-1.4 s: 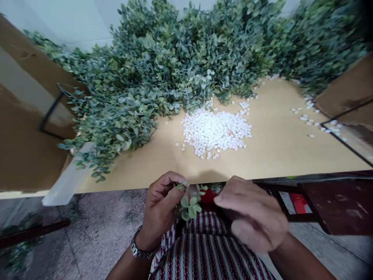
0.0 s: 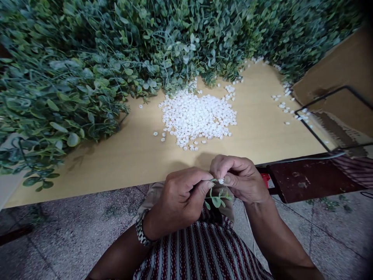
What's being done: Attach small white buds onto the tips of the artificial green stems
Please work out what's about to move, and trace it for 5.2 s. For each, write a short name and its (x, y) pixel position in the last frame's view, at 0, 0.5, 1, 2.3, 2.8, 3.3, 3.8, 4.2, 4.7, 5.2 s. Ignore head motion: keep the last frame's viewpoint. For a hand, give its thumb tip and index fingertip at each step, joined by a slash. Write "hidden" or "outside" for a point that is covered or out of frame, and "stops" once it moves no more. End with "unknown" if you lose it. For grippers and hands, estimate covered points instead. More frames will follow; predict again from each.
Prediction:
green artificial leafy sprig: (214, 196) (215, 196) (213, 194) (216, 192) (201, 181) (186, 180) (181, 178) (186, 177) (198, 173) (199, 173)
small white bud: (221, 181) (218, 182) (215, 183) (211, 176) (192, 168) (177, 178) (170, 167) (174, 167) (191, 171) (193, 173)
left hand: (211, 183)/(217, 188) (210, 184)/(217, 191) (206, 184)/(213, 192) (208, 179)/(214, 180) (204, 177)/(206, 168) (190, 177)/(194, 179) (183, 167)/(186, 170) (187, 168)/(190, 171) (205, 171)/(208, 173) (203, 172)/(210, 177)
right hand: (221, 180)/(220, 183) (220, 181)/(217, 182) (214, 181)/(215, 184) (216, 176)/(214, 175) (214, 178)/(213, 178) (205, 170)/(199, 168) (204, 150)/(193, 150) (205, 150)/(199, 153) (212, 169)/(212, 169) (211, 171)/(211, 171)

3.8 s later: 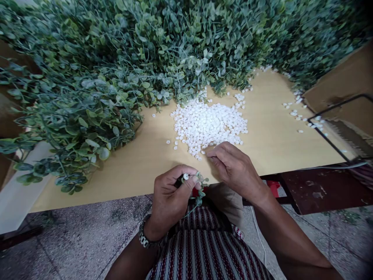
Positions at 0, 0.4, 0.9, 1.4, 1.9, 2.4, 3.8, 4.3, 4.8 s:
green artificial leafy sprig: (197, 188) (202, 187) (215, 183) (216, 184) (213, 183) (211, 183) (211, 186) (197, 179) (207, 182)
small white bud: (186, 177) (189, 176) (208, 181) (210, 183) (209, 181) (208, 180) hidden hidden hidden
small white bud: hidden hidden (230, 180) (227, 182) (224, 182) (221, 182) hidden hidden hidden
left hand: (198, 177)/(201, 180) (203, 177)/(206, 180) (222, 182)/(225, 184) (220, 183)/(228, 188) (216, 181)/(222, 187) (216, 181)/(221, 189) (221, 189)/(224, 185) (199, 178)/(200, 185) (208, 183)/(214, 183)
right hand: (217, 158)/(206, 159) (219, 159)/(212, 162) (229, 180)/(228, 180) (228, 181)/(228, 181) (225, 181)/(224, 183) (222, 180)/(222, 181) (218, 188)/(221, 186) (206, 155)/(201, 158) (221, 175)/(221, 178)

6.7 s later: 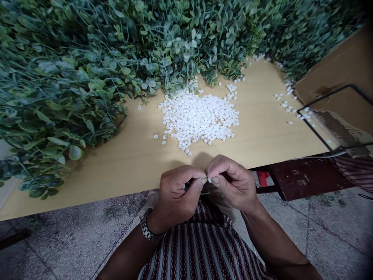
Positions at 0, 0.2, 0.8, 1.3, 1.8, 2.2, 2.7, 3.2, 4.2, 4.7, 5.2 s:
green artificial leafy sprig: (204, 185) (204, 185) (204, 186) (232, 220) hidden hidden hidden hidden hidden hidden hidden
green artificial leafy sprig: hidden hidden hidden hidden hidden hidden hidden (147, 145) (147, 88) (162, 171) (158, 184)
small white bud: (210, 180) (209, 180) (207, 180) (236, 218) hidden hidden hidden hidden hidden hidden hidden
left hand: (204, 179)/(206, 186) (205, 179)/(207, 185) (205, 179)/(209, 187) (228, 207)/(233, 215) unknown
right hand: (211, 177)/(210, 181) (210, 179)/(209, 182) (208, 178)/(209, 182) (251, 165)/(241, 167) (192, 160)/(192, 159) (190, 164)/(189, 162) (192, 159)/(195, 163) (172, 165)/(165, 145) (164, 80)/(163, 82) (183, 221)/(168, 207) (181, 223)/(172, 220)

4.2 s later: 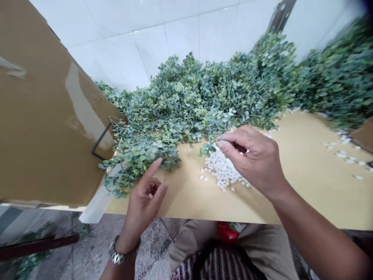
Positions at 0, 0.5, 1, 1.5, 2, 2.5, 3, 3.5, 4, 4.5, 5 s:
green artificial leafy sprig: (210, 147) (213, 199) (207, 210) (208, 203) (225, 214) (229, 215) (228, 217) (229, 217) (228, 217) (229, 216) (230, 210)
small white bud: hidden hidden hidden hidden (250, 210) (256, 218) (253, 222) (252, 223) (249, 221) (249, 219) (248, 218)
left hand: (170, 185)/(163, 162) (224, 206)/(218, 193) (227, 216)/(219, 209) (224, 205)/(220, 201) (241, 215)/(245, 217) (249, 216)/(251, 223) (248, 221)/(250, 228) (243, 222)/(245, 226) (245, 219)/(245, 225) (248, 216)/(247, 225) (239, 208)/(235, 210)
right hand: (220, 144)/(218, 144) (230, 246)/(214, 234) (226, 254)/(217, 249) (237, 188)/(234, 190) (250, 210)/(249, 210) (256, 218)/(256, 220) (255, 221)/(252, 223) (252, 222)/(250, 225) (249, 220)/(250, 224) (249, 218)/(251, 222) (252, 221)/(250, 222)

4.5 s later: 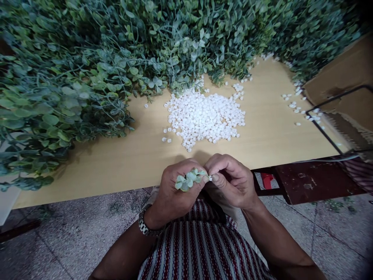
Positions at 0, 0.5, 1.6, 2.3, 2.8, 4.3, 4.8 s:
green artificial leafy sprig: (190, 180) (192, 173) (198, 176) (197, 180) (198, 181) (198, 174) (199, 176)
small white bud: (210, 178) (210, 177) (215, 184) (213, 188) stops
small white bud: hidden hidden (216, 173) (216, 180) (216, 181) (219, 176) (217, 179)
left hand: (210, 176)/(208, 185) (201, 170)/(197, 172) (209, 174)/(211, 179) (209, 179)/(213, 186) (208, 179)/(213, 186) (212, 173)/(213, 182) (212, 176)/(212, 184)
right hand: (211, 176)/(212, 181) (214, 178)/(211, 181) (217, 174)/(217, 176) (217, 183)/(216, 182) (216, 182)/(215, 182) (220, 177)/(220, 175) (218, 180)/(216, 178)

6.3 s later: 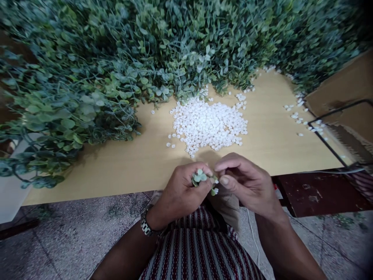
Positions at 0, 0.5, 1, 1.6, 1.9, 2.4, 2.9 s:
green artificial leafy sprig: (203, 179) (215, 183) (217, 175) (218, 178) (217, 183) stops
small white bud: (216, 191) (227, 196) (226, 188) (225, 189) (223, 195) stops
small white bud: (217, 181) (221, 178) (226, 174) (227, 175) (226, 181) stops
small white bud: hidden hidden hidden (238, 171) (232, 179) (230, 179) (229, 179)
left hand: (213, 179)/(214, 186) (219, 180)/(223, 182) (217, 167)/(219, 174) (220, 173)/(227, 176) (223, 177)/(229, 184) (223, 177)/(230, 186) (221, 178)/(228, 187)
right hand: (219, 178)/(216, 172) (224, 175)/(227, 181) (247, 141)/(242, 140) (241, 167)/(242, 171) (233, 175)/(232, 180) (232, 177)/(231, 181) (229, 176)/(229, 180)

